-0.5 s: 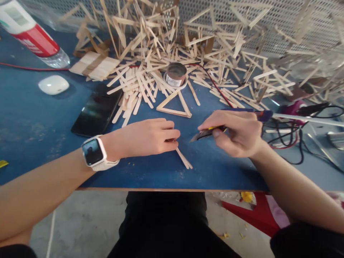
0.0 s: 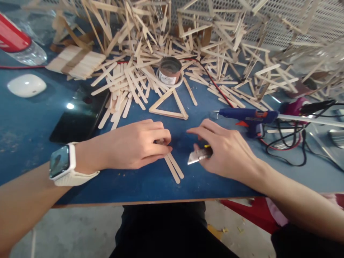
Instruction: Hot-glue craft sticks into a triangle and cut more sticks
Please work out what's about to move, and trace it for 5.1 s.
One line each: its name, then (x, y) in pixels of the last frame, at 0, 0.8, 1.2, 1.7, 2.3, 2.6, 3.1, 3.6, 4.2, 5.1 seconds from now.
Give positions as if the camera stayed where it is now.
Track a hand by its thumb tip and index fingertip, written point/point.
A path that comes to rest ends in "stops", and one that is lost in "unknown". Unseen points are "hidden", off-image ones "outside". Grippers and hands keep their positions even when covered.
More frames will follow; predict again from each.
yellow and black utility knife: (201, 154) (204, 128) (198, 122) (223, 121) (196, 99) (189, 100) (216, 116) (212, 137) (207, 160) (206, 168)
wooden craft stick: (172, 169) (172, 169) (173, 169) (172, 169) (173, 168) (173, 168) (174, 168) (182, 162) (175, 157) (175, 156)
wooden craft stick: (176, 166) (176, 166) (176, 165) (176, 165) (177, 165) (176, 164) (178, 164) (183, 156) (176, 153) (176, 152)
left hand: (165, 152)/(166, 155) (165, 151)/(169, 154) (164, 152)/(167, 154) (165, 152)/(169, 153) (165, 152)/(169, 153) (165, 152)/(169, 153) (167, 153)/(169, 153) (169, 151)/(165, 155) (166, 156)/(167, 160) (164, 151)/(176, 148)
right hand: (201, 145)/(189, 133) (217, 127)/(207, 122) (214, 120)/(203, 118) (221, 124)/(213, 112) (192, 106)/(192, 107) (191, 104)/(191, 106) (210, 124)/(217, 132) unknown

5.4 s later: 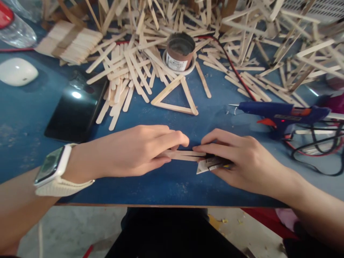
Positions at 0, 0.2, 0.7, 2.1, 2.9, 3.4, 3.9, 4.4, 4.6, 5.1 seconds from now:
yellow and black utility knife: (213, 164) (212, 162) (227, 163) (211, 158) (212, 156) (214, 158) (216, 156) (214, 156) stops
wooden craft stick: (185, 158) (181, 159) (178, 161) (176, 158) (176, 157) (181, 154) (178, 151) stops
wooden craft stick: (187, 153) (183, 154) (179, 121) hidden hidden hidden hidden hidden hidden hidden
wooden craft stick: hidden hidden hidden (113, 95) (178, 144) (180, 149) hidden hidden hidden hidden
wooden craft stick: hidden hidden hidden hidden hidden hidden hidden (117, 118) (116, 119) (129, 98)
left hand: (168, 153)/(182, 152) (170, 155)/(180, 156) (157, 121)/(161, 121) (95, 102)/(91, 114) (163, 152)/(162, 152) (170, 150)/(172, 156) unknown
right hand: (212, 155)/(194, 153) (212, 155)/(195, 156) (205, 149)/(197, 143) (206, 152)/(194, 149) (203, 151)/(192, 139) (208, 149)/(195, 146) (209, 149)/(193, 140) (207, 150)/(194, 143) (207, 150)/(194, 145) (208, 151)/(194, 148)

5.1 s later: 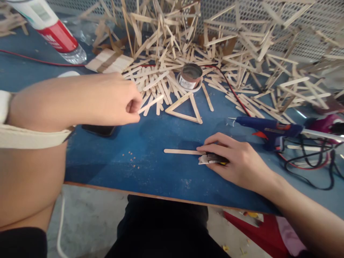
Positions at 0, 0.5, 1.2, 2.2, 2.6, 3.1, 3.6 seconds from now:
yellow and black utility knife: (213, 159) (219, 158) (216, 161) (215, 169) stops
wooden craft stick: (150, 105) (191, 140) (188, 149) (185, 154) stops
left hand: (131, 108)/(120, 115) (174, 142)/(173, 142) (175, 148)/(177, 155) (167, 151)/(179, 158) (165, 146)/(173, 160) (167, 145)/(165, 163) (164, 141)/(172, 160)
right hand: (210, 154)/(198, 151) (204, 153)/(201, 142) (209, 150)/(202, 151) (212, 156)/(203, 159) stops

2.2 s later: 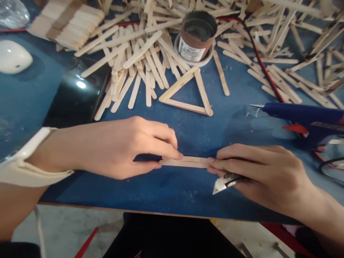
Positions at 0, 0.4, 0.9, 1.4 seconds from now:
left hand: (163, 159)/(180, 167) (160, 152)/(171, 170) (162, 152)/(161, 174) (158, 146)/(171, 172)

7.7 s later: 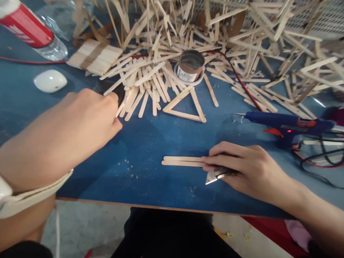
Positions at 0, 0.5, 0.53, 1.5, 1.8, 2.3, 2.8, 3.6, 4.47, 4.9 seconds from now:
yellow and black utility knife: (220, 174) (220, 166) (221, 166) (198, 106) (205, 102) (207, 98) (229, 163) (227, 183) (222, 177) (222, 175)
wooden craft stick: (185, 158) (185, 160) (185, 160) (152, 113) (145, 117) (140, 106) (186, 154) (187, 158) (181, 134) (148, 99)
wooden craft stick: (121, 107) (141, 94) (143, 93) hidden hidden hidden (146, 89) stops
right hand: (215, 160)/(204, 164) (215, 159)/(205, 164) (215, 159)/(206, 164) (169, 96)/(153, 97) (162, 103)/(164, 102) (159, 102)/(171, 97) (219, 152)/(205, 160) (220, 163)/(205, 168) (226, 164)/(204, 167) (222, 162)/(205, 171)

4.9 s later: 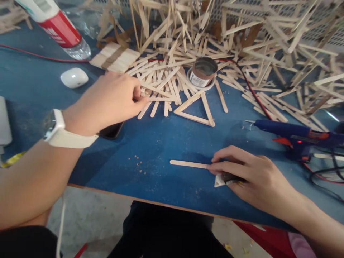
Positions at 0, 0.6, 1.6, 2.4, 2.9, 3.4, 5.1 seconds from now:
yellow and black utility knife: (228, 178) (226, 179) (272, 174) (229, 175) (229, 176) (229, 177) (234, 187)
wooden craft stick: (191, 164) (191, 164) (193, 164) (193, 164) (194, 162) (202, 162) (203, 162)
wooden craft stick: (145, 108) (148, 104) (205, 98) (190, 149) (190, 155) (198, 157) (202, 160)
left hand: (145, 99)/(133, 103) (149, 103)/(135, 115) (168, 114)/(166, 124) (178, 148)/(186, 151) unknown
right hand: (229, 166)/(211, 173) (223, 166)/(208, 171) (230, 156)/(232, 156) (215, 162)/(208, 153) (218, 165)/(209, 156) (222, 163)/(212, 158) (238, 166)/(212, 164)

